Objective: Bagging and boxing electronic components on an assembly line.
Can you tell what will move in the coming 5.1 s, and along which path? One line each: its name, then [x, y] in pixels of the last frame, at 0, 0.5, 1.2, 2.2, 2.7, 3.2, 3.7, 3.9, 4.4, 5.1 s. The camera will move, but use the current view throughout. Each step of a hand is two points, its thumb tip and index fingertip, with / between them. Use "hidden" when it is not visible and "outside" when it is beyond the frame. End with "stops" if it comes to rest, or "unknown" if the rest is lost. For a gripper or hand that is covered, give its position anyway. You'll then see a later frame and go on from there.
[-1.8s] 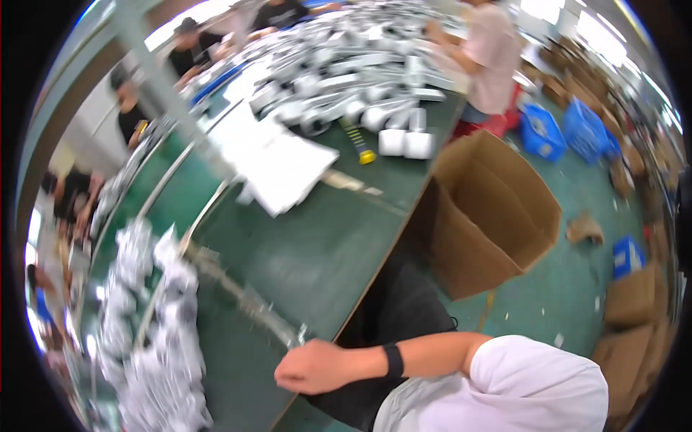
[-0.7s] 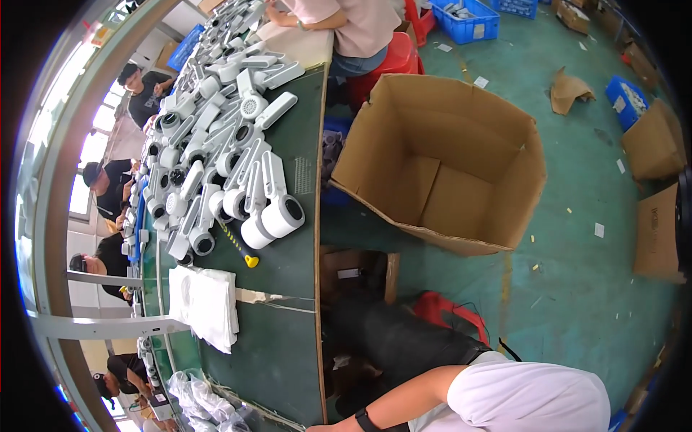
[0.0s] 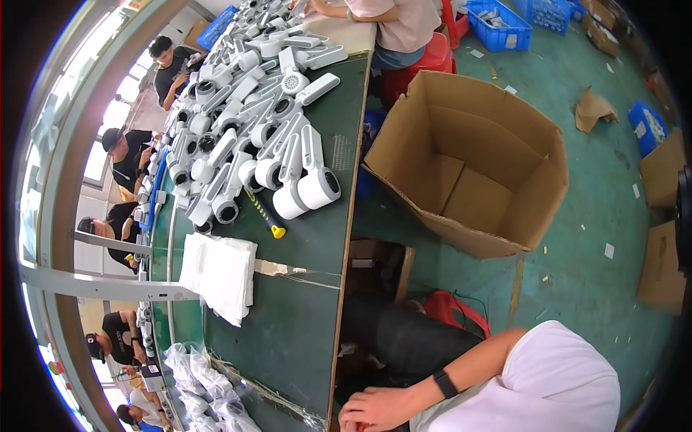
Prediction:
small orange item: hidden [377, 401] [392, 411] [388, 421] hidden hidden hidden hidden hidden [374, 414]
left hand: [352, 418]/[349, 405] [387, 397]/[365, 377] [391, 410]/[389, 402] [391, 422]/[385, 416] [385, 391]/[376, 384] [365, 376]/[359, 366] [365, 385]/[358, 373] [369, 399]/[360, 384] [375, 410]/[366, 391] [374, 413]/[367, 404]
right hand: [365, 429]/[355, 423] [385, 399]/[374, 399] [395, 413]/[391, 410] [393, 423]/[381, 424] [379, 424]/[371, 421] [367, 394]/[367, 389] [370, 406]/[365, 398] [376, 413]/[369, 405] [382, 413]/[376, 412] [375, 414]/[375, 413]

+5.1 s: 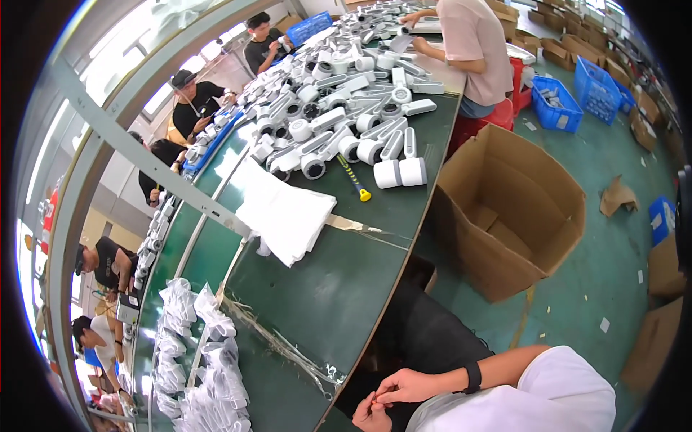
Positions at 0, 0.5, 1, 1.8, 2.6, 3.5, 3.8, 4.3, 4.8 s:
white handheld fan: [412, 163] [412, 163] [412, 163] [412, 163] [412, 163] [425, 173] [378, 221] [367, 245] [366, 247]
left hand: [379, 400]/[371, 391] [362, 391]/[360, 385] [343, 384]/[343, 383] [358, 400]/[354, 391] [308, 420]/[297, 412] [294, 425]/[279, 411] [301, 298]/[283, 278] [309, 228]/[304, 230] [292, 228]/[289, 230]
right hand: [381, 400]/[379, 401] [371, 391]/[364, 393] [359, 387]/[361, 391] [457, 297]/[461, 292] [425, 283]/[421, 277] [439, 173]/[427, 160] [378, 225]/[370, 219] [364, 248]/[360, 247] [365, 250]/[361, 249]

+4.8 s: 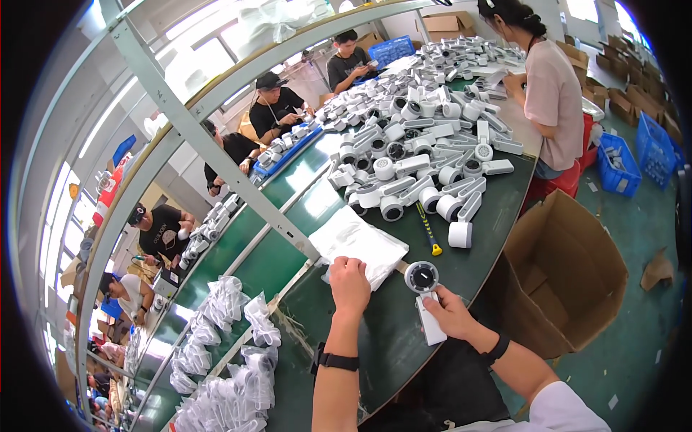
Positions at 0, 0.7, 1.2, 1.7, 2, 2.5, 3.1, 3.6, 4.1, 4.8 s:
white handheld fan: [426, 296] [420, 294] [435, 282] [433, 285] [431, 292] [396, 395] [409, 408] [408, 371] [419, 404] [405, 409]
clear plastic bag: [358, 246] [349, 253] [355, 250] [362, 264] [355, 304] [399, 331] [390, 337] [388, 336] [399, 336] [409, 348]
left hand: [362, 264]/[359, 264] [362, 272]/[350, 263] [358, 259]/[358, 258] [332, 275]/[336, 270] [323, 328]/[323, 322] [368, 345]/[366, 337] [365, 348]/[363, 347] [373, 361]/[371, 361] [382, 353]/[378, 346] [390, 360]/[390, 358]
right hand: [425, 300]/[421, 297] [424, 300]/[421, 294] [439, 283]/[434, 279] [434, 288]/[431, 285] [433, 295]/[426, 288] [407, 400]/[398, 377] [422, 412]/[409, 371] [420, 383]/[421, 336] [434, 407]/[414, 366] [424, 408]/[394, 377]

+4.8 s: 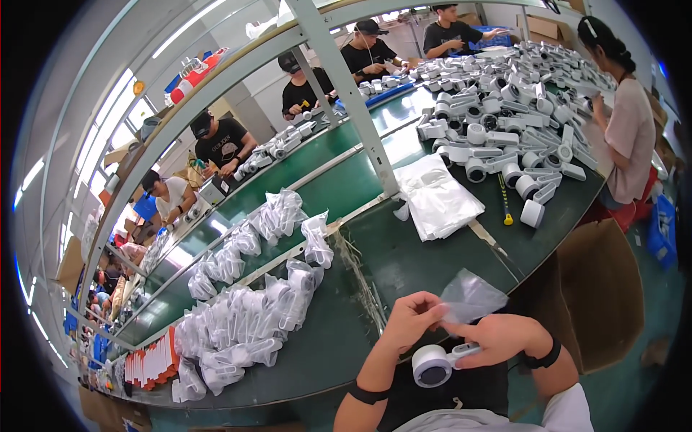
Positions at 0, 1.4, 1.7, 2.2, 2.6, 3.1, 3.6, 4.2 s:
white handheld fan: [442, 362] [461, 348] [458, 337] [466, 340] [446, 358] [456, 327] [463, 308] [456, 307]
clear plastic bag: [469, 298] [458, 298] [393, 301] [417, 303] [449, 303] [451, 300] [448, 271] [444, 279]
left hand: [446, 307]/[445, 305] [440, 303]/[432, 300] [345, 297]/[344, 300] [424, 322]/[421, 319] [433, 317]/[434, 312] [428, 323]/[428, 317] [440, 330]/[444, 323] [428, 324]/[435, 319]
right hand: [462, 365]/[443, 325] [471, 360]/[466, 315] [460, 367]/[453, 337] [466, 365]/[461, 346] [460, 369]/[459, 318] [466, 342]/[463, 313] [464, 319]/[469, 291] [456, 312]/[450, 304]

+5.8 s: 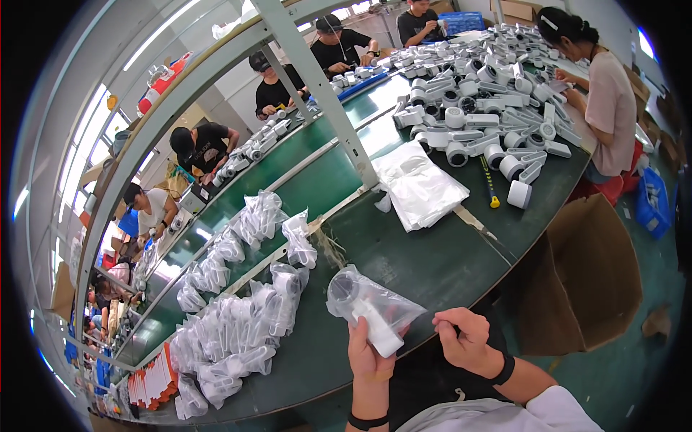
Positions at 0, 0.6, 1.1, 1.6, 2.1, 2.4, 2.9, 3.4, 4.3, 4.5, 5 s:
clear plastic bag: [372, 306] [366, 309] [363, 308] [363, 307] [368, 308] [363, 311] [364, 314] [357, 314] [359, 309] [356, 310] [361, 298]
left hand: [358, 318]/[369, 300] [376, 318]/[360, 300] [375, 318]/[355, 300] [373, 319]/[354, 301] [364, 318]/[359, 299] [362, 320]/[366, 303] [361, 318]/[372, 303] [353, 319]/[357, 305] [365, 318]/[352, 306] [363, 318]/[348, 307] [376, 321]/[368, 312]
right hand: [440, 321]/[436, 316] [403, 329]/[412, 323] [397, 326]/[401, 315] [397, 324]/[399, 321] [402, 343]/[403, 339] [413, 343]/[410, 330] [400, 315]/[403, 318] [406, 320]/[404, 317] [390, 346]/[396, 334] [403, 337]/[402, 337] [389, 344]/[395, 309]

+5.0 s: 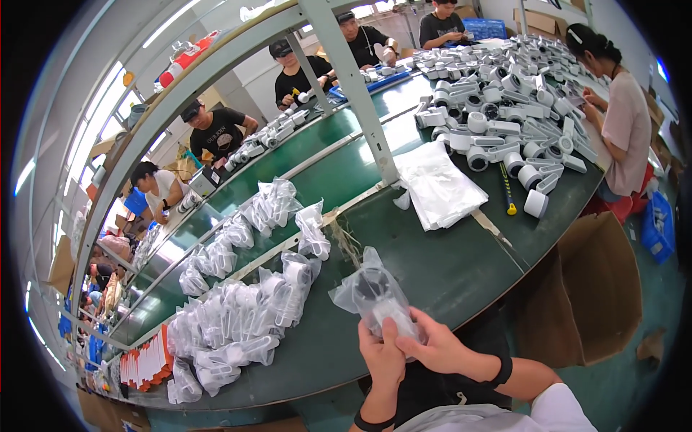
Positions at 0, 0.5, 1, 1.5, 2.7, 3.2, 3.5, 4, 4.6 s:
white handheld fan: [381, 301] [351, 253] [312, 220] [313, 203] [310, 194] stops
white handheld fan: [540, 198] [540, 198] [540, 198] [540, 198] [540, 198] [539, 204] [548, 212] [540, 240] [533, 260]
clear plastic bag: [375, 295] [347, 251] [312, 220] [313, 203] [310, 194] stops
white fan in plastic bag: [313, 231] [313, 231] [297, 226] [298, 207] [302, 185] stops
left hand: [388, 319]/[380, 309] [350, 346]/[334, 331] [341, 347]/[337, 342] [342, 351]/[339, 345] [326, 349]/[326, 345] [436, 256]/[431, 242] [452, 218]/[449, 214] [443, 212]/[442, 208] [419, 197]/[417, 193]
right hand: [400, 343]/[407, 308] [374, 273]/[369, 262] [326, 241]/[331, 227] [317, 223]/[323, 208] [555, 193]/[550, 182] [548, 205]/[546, 189] [557, 213]/[557, 199] [539, 257]/[535, 245] [528, 277]/[525, 265]

